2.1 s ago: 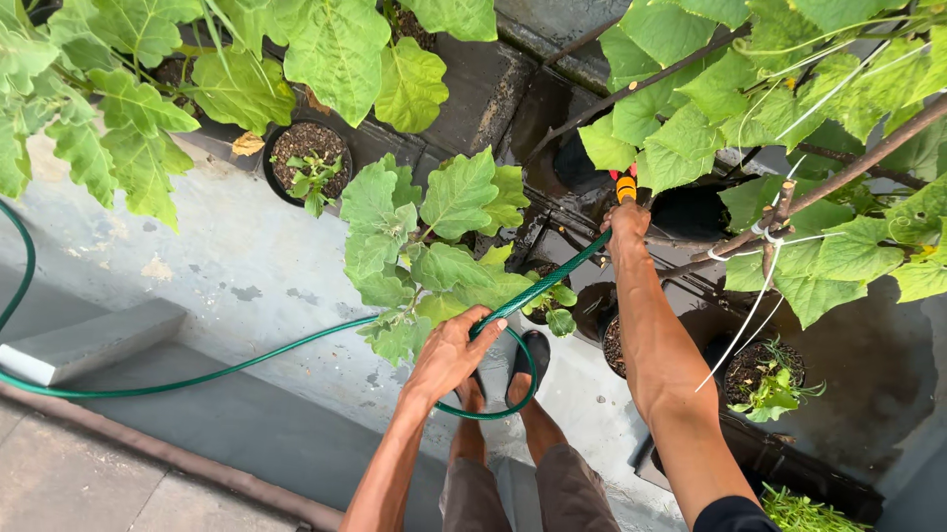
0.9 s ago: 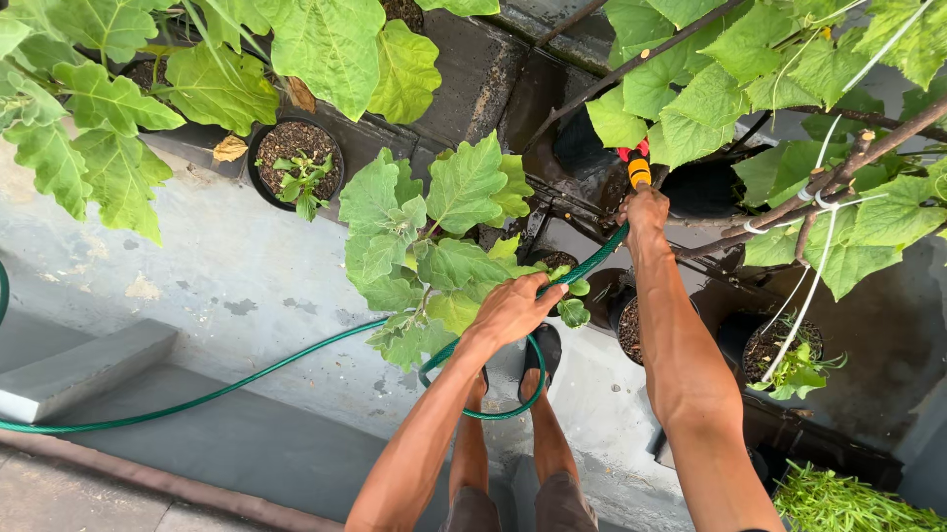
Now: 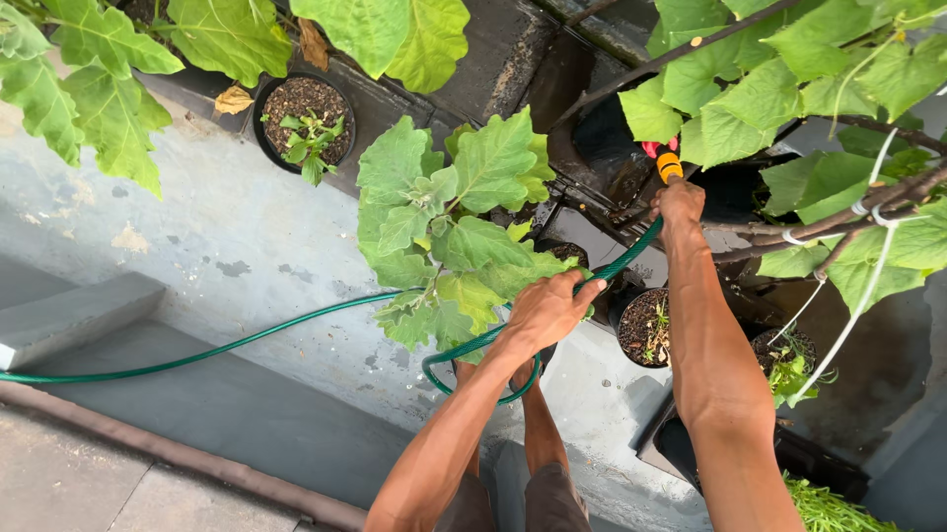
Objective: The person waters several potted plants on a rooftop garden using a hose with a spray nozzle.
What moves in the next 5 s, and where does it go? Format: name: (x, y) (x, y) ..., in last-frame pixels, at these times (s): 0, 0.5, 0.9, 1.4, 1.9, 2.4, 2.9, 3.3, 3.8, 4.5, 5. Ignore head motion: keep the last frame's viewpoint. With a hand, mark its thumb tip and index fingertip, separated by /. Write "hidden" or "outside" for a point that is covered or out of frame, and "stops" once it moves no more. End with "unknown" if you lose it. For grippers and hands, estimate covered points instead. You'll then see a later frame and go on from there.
red and orange spray nozzle: (669, 166) (674, 172) (674, 170) (661, 168) (654, 178) (651, 174) (653, 175) (653, 174) (655, 174) (660, 164) (658, 167)
left hand: (599, 285)/(579, 292) (599, 282)/(579, 288) (600, 276)/(579, 284) (602, 277)/(578, 286) (609, 288)/(578, 289) (607, 284)/(572, 282) (613, 284)/(580, 286) (612, 284)/(577, 286) (612, 284)/(578, 285) (616, 274)/(581, 279) (612, 275)/(575, 273)
right hand: (673, 176)/(667, 185) (676, 184)/(672, 189) (677, 183)/(670, 185) (664, 180)/(656, 187) (657, 193)/(648, 196) (654, 187)/(650, 190) (656, 186)/(651, 188) (656, 186)/(652, 188) (657, 186)/(656, 189) (662, 177)/(660, 180) (659, 178)/(657, 181)

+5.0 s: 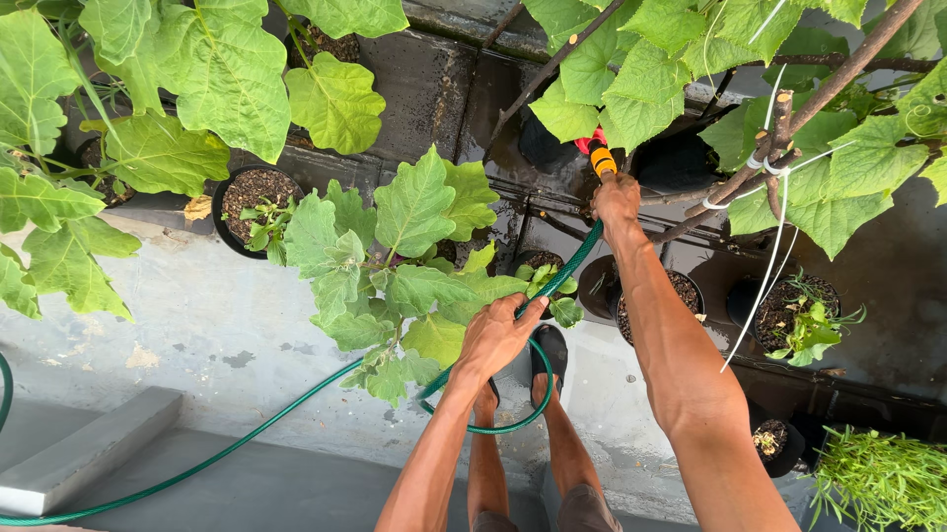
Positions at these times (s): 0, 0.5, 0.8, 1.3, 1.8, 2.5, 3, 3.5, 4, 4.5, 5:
red and orange spray nozzle: (602, 160) (602, 159) (603, 158) (601, 158) (606, 157) (617, 151) (617, 149) (597, 157) (585, 178) (566, 221) (587, 343)
green garden hose: (540, 296) (540, 293) (539, 291) (537, 292) (540, 291) (551, 286) (552, 283) (556, 264) (562, 281) (536, 418) (568, 445)
left hand: (544, 302)/(519, 300) (543, 299)/(518, 297) (543, 298)/(517, 297) (540, 299)/(515, 297) (545, 298)/(522, 298) (552, 294)/(533, 288) (553, 290)/(533, 286) (552, 259)/(544, 273) (566, 283)/(558, 286) (560, 339)/(558, 350) (609, 466)/(596, 497)
right hand: (604, 172)/(606, 173) (606, 171)/(605, 172) (606, 170)/(605, 173) (605, 169)/(604, 171) (613, 165)/(606, 176) (625, 160)/(620, 167) (624, 158)/(621, 163) (604, 176)/(604, 179) (589, 201)/(600, 201) (575, 250)/(587, 244) (599, 364)/(601, 362)

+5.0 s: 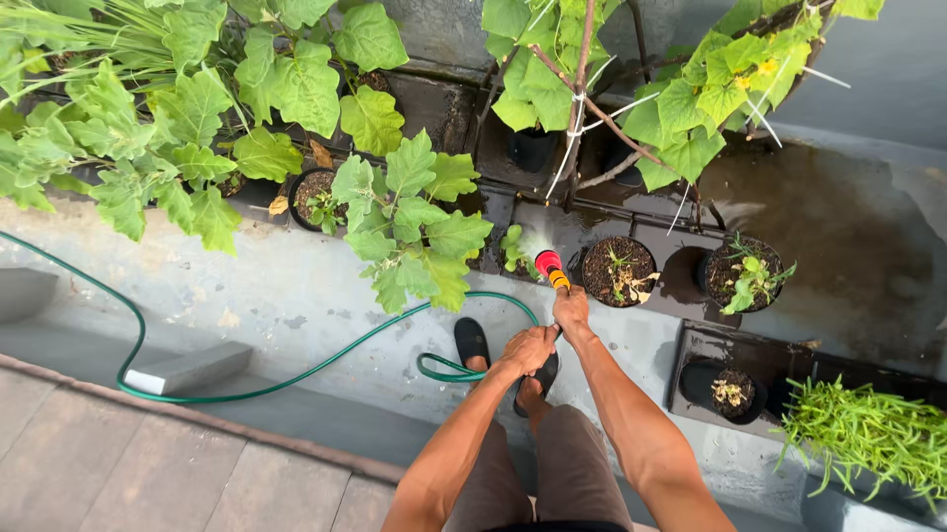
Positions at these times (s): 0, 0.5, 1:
red and orange spray nozzle: (555, 273) (534, 292) (509, 315)
green garden hose: (530, 316) (520, 329) (482, 343)
left hand: (556, 326)/(549, 354) (529, 346)/(524, 370) (488, 370)/(481, 395)
right hand: (563, 287)/(566, 290) (538, 306)/(541, 309) (513, 330)/(520, 333)

